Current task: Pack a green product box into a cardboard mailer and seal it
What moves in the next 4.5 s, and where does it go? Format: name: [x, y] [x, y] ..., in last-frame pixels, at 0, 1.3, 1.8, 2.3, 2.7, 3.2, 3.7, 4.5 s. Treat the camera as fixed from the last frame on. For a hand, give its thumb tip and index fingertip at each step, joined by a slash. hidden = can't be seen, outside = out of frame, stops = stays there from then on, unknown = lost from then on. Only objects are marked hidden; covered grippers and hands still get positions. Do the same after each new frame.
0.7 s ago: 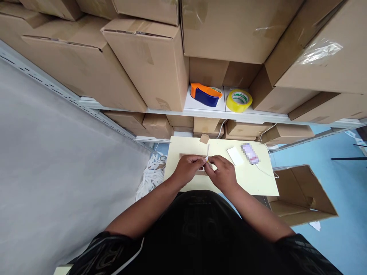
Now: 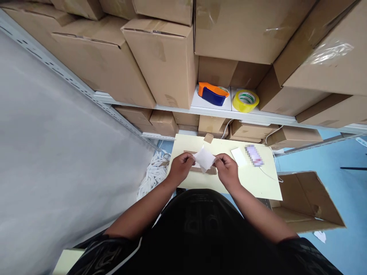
white adhesive label: [205, 159] [196, 161] [194, 162] [200, 163] [199, 160] [198, 162] [199, 159] [273, 157]
small taped cardboard parcel: [204, 168] [204, 168] [204, 168] [204, 168] [204, 168] [198, 163] [198, 162] [258, 152]
left hand: [193, 158]/[194, 162] [134, 186]/[133, 185] [158, 164]/[158, 168] [188, 158]/[187, 162] [190, 158]/[189, 162] [188, 160]/[186, 155] [186, 161]/[186, 158] [267, 157]/[261, 146]
right hand: [216, 159]/[214, 162] [210, 168]/[209, 167] [210, 170]/[208, 169] [211, 160]/[212, 159] [210, 157]/[207, 156] [210, 158]/[211, 152] [215, 163]/[212, 165] [301, 177]/[285, 169]

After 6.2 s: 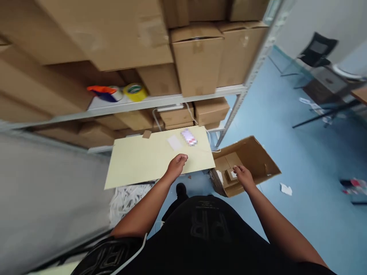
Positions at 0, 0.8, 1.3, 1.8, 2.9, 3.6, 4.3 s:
green and pink product box: hidden outside outside outside outside [34, 226] [117, 170]
left hand: [185, 156]/[187, 159] [78, 238]/[89, 231] outside outside outside [37, 255]/[16, 247] [114, 180]/[106, 166]
right hand: [234, 167]/[232, 169] [152, 178]/[157, 176] [97, 195]/[107, 191] unknown

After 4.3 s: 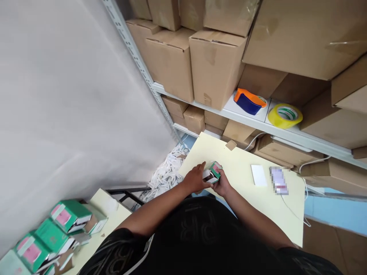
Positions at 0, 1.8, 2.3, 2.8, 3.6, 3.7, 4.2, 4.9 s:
green and pink product box: [212, 173] [217, 173] [216, 173] [215, 173] [227, 151] stops
white cylindrical bottle: hidden [217, 173] [217, 172] [216, 168] [214, 161] [216, 160] [218, 156] [218, 155]
left hand: [211, 186]/[206, 163] [215, 178]/[215, 171] [214, 179]/[215, 169] [216, 172]/[214, 164] [205, 151]/[208, 138] [206, 149]/[210, 137] [219, 156]/[218, 146] [219, 152]/[219, 144]

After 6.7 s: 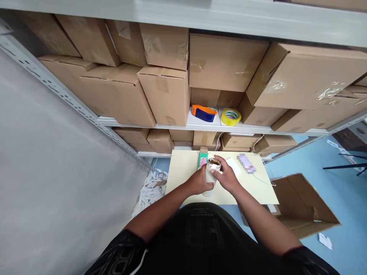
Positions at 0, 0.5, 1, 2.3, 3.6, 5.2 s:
green and pink product box: [202, 160] [202, 160] [202, 160] [215, 171] [213, 171] [186, 153]
white cylindrical bottle: [211, 176] [233, 173] [242, 174] [215, 173] hidden hidden
left hand: [213, 184]/[212, 166] [203, 148]/[199, 152] unknown
right hand: [212, 170]/[214, 155] [236, 170]/[240, 162] [246, 170]/[250, 164] [219, 175]/[222, 164] [216, 177]/[218, 168] [188, 163]/[188, 155]

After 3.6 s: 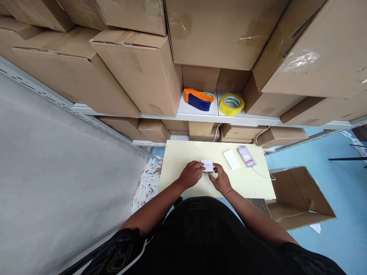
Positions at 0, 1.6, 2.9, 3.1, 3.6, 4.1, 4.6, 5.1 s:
green and pink product box: [207, 167] [180, 146] stops
orange and blue tape dispenser: [199, 100] [199, 100] [218, 163] [224, 176] [230, 179] [233, 179] stops
right hand: [210, 174]/[212, 164] [181, 157]/[182, 148] [221, 172]/[222, 169] [228, 184]/[226, 183] [238, 189]/[236, 181] [245, 194]/[244, 188] [221, 187]/[220, 182] [199, 213]/[195, 207]

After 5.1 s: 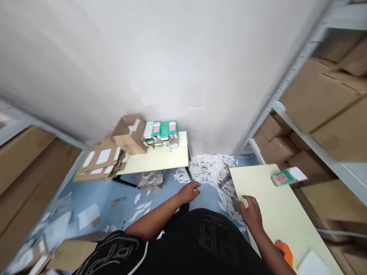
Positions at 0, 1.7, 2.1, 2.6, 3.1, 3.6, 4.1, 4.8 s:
foldable cardboard mailer with white labels: [100, 157] [66, 153] [53, 153] [11, 147] [71, 143] [160, 154] [231, 177] [302, 218]
left hand: [199, 191]/[200, 187] [79, 173]/[80, 172] [79, 171]/[76, 172] [50, 165]/[59, 162] [78, 161]/[84, 158] [157, 161]/[159, 162] [216, 178]/[217, 181] [260, 184]/[271, 188]
right hand: [241, 201]/[241, 197] [111, 163]/[116, 163] [102, 161]/[108, 160] [77, 158]/[87, 156] [129, 164]/[139, 159] [196, 180]/[209, 180] [255, 207]/[264, 211] unknown

